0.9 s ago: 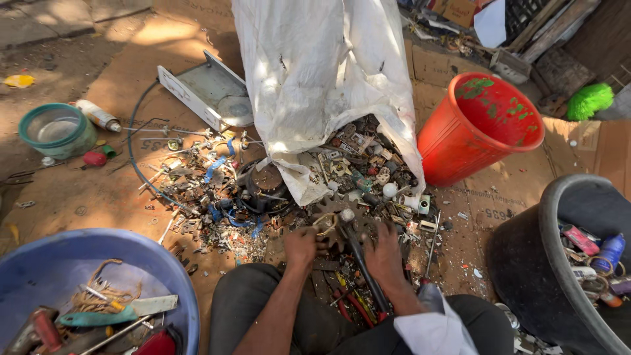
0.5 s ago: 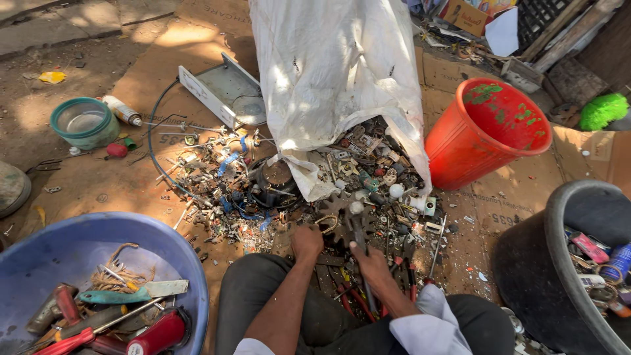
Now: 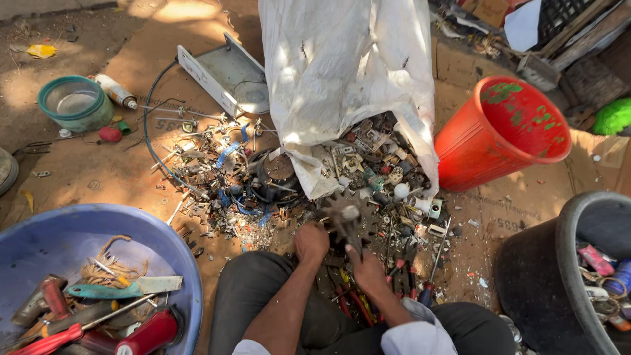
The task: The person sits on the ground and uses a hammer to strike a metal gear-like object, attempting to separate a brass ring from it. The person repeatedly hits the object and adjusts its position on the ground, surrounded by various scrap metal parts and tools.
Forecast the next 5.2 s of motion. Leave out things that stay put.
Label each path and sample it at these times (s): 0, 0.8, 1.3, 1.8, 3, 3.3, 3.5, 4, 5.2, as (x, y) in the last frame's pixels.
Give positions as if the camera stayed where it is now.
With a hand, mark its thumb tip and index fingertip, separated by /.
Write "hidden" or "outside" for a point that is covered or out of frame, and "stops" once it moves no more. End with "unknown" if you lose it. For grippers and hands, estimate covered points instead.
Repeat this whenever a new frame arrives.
metal hammer with dark handle: (353, 237) (389, 222) (353, 228) (368, 227) (367, 245) (383, 250) (359, 239) (359, 241) (371, 258)
brass ring: (324, 225) (329, 224) (326, 222) (340, 237) (336, 225) (337, 225) (331, 230) (329, 220) (354, 232)
left hand: (321, 225)/(321, 229) (320, 225)/(318, 227) (326, 231)/(321, 239) (325, 225)/(324, 227) (325, 221)/(322, 224) (328, 222)/(324, 225) (328, 221)/(321, 224) (320, 220)/(311, 215) (346, 228)/(347, 226)
right hand: (350, 243)/(358, 249) (388, 241)/(381, 256) (357, 246)/(360, 267) (372, 244)/(362, 258) (365, 254)/(370, 265) (375, 262)/(374, 255) (362, 253)/(371, 270) (361, 253)/(369, 268) (368, 237)/(367, 234)

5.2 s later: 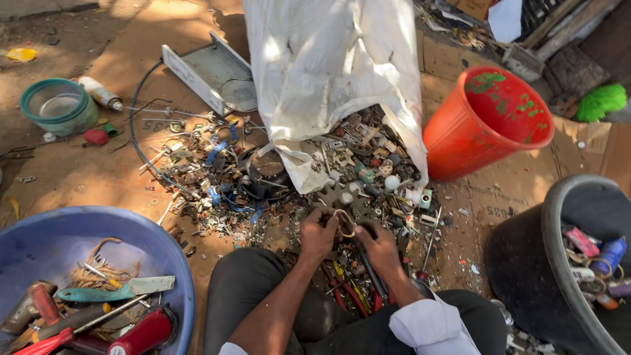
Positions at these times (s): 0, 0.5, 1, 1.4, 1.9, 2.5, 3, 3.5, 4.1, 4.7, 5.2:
metal hammer with dark handle: (361, 248) (361, 248) (361, 248) (353, 228) (386, 233) (441, 253) (378, 217) (369, 230) (361, 232) stops
brass ring: (343, 223) (337, 221) (343, 229) (306, 216) (323, 223) (323, 222) (325, 219) (321, 222) (330, 214) (342, 247) (344, 248)
left hand: (335, 219)/(336, 217) (326, 217)/(327, 214) (333, 227)/(335, 223) (307, 216)/(309, 219) (317, 225)/(318, 225) (317, 223)/(317, 222) (317, 221)/(316, 221) (316, 220)/(315, 223) (323, 215)/(322, 217) (338, 245)/(334, 242) (339, 245)/(338, 246)
right hand: (356, 227)/(356, 224) (359, 236)/(363, 223) (354, 225)/(352, 217) (348, 242)/(356, 239) (372, 241)/(367, 240) (396, 251)/(389, 235) (367, 234)/(364, 227) (367, 239)/(371, 253) (356, 235)/(361, 240) (361, 247)/(362, 234) (351, 254)/(349, 248)

